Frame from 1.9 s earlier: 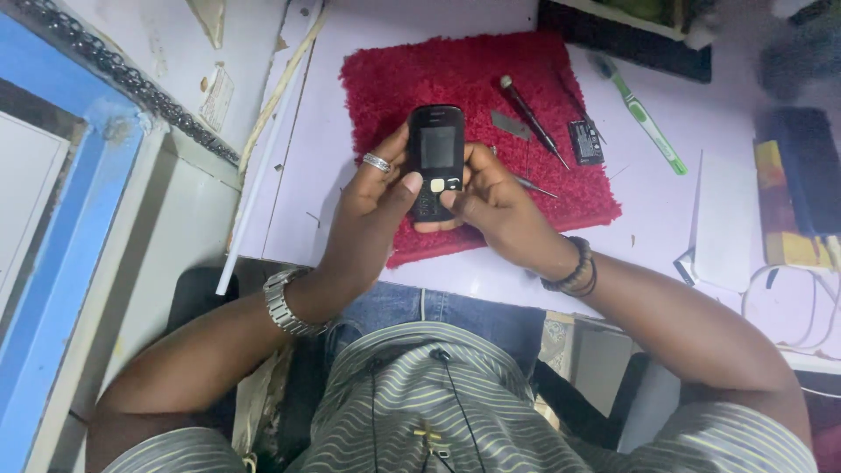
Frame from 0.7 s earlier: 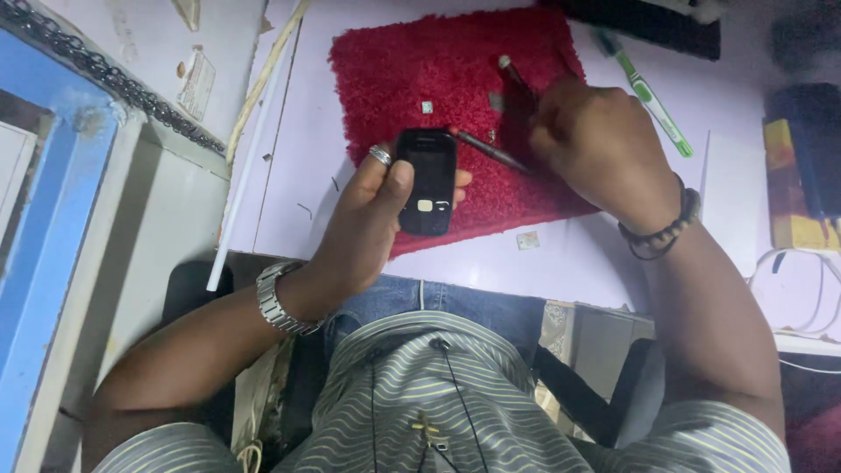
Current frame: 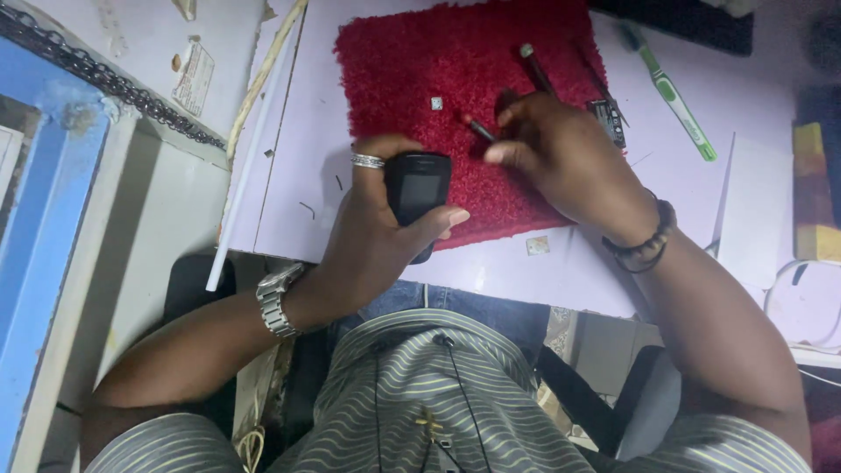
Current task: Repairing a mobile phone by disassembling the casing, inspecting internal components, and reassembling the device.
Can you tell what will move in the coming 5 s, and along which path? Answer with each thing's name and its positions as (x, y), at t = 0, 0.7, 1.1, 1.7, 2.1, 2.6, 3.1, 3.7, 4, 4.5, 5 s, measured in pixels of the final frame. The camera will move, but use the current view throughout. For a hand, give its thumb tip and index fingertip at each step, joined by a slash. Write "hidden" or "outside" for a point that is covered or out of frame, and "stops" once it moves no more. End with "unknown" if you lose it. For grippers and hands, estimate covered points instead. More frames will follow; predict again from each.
red-capped screwdriver: (499, 145) (469, 155) stops
left hand: (460, 219)/(416, 156) (458, 222)/(457, 181) (456, 216)/(451, 178) stops
right hand: (491, 149)/(499, 130) (513, 155)/(503, 147) (516, 138)/(500, 98) (468, 204)/(468, 196) (460, 208)/(463, 199) (462, 208)/(462, 200) (456, 215)/(458, 193) (460, 195)/(458, 186) stops

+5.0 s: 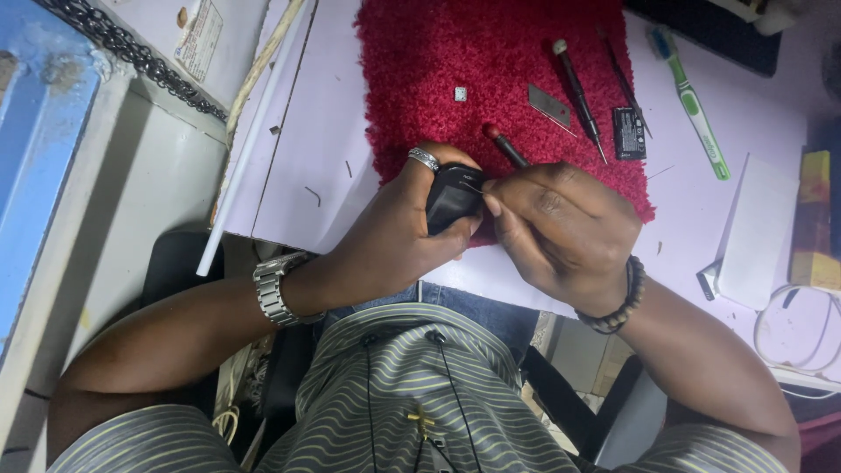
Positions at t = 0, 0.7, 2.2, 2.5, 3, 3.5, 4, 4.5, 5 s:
black keypad phone: (451, 206) (450, 204) (452, 207) (452, 206) (430, 189) (416, 179) (413, 177) (436, 152) (447, 158)
thin metal pin: (474, 188) (474, 190) (478, 190) (481, 192) (493, 156) (504, 122) stops
left hand: (478, 222)/(474, 174) (475, 221)/(472, 172) (474, 224)/(472, 174) (476, 223)/(473, 172) (398, 159)/(461, 167) (392, 146)/(434, 149) (380, 147)/(431, 153) (434, 164)/(421, 107) (445, 170)/(434, 109)
right hand: (497, 197)/(489, 195) (492, 198)/(489, 197) (499, 197)/(490, 195) (502, 196)/(497, 200) (527, 118)/(527, 85) (420, 261)/(438, 208) (403, 257)/(424, 195) (478, 189)/(471, 179) (472, 191)/(479, 194)

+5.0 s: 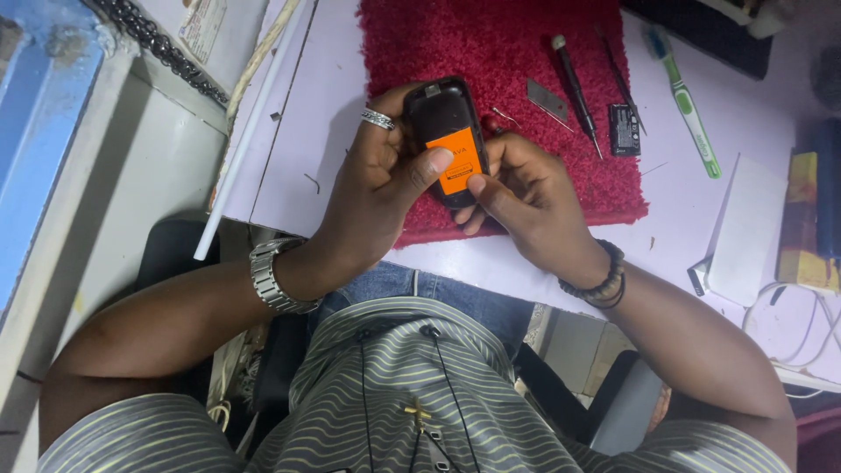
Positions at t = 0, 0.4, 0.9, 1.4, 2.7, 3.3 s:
black keypad phone: (448, 143) (452, 142) (450, 142) (436, 148) (430, 138) (430, 138)
left hand: (446, 156)/(436, 96) (451, 164)/(441, 95) (448, 155)/(440, 77) (457, 175)/(435, 127) (426, 181)/(328, 24) (474, 219)/(462, 118)
right hand: (471, 180)/(478, 184) (472, 178)/(472, 181) (462, 180)/(469, 190) (458, 201)/(472, 188) (776, 105)/(599, 73) (759, 184)/(542, 156)

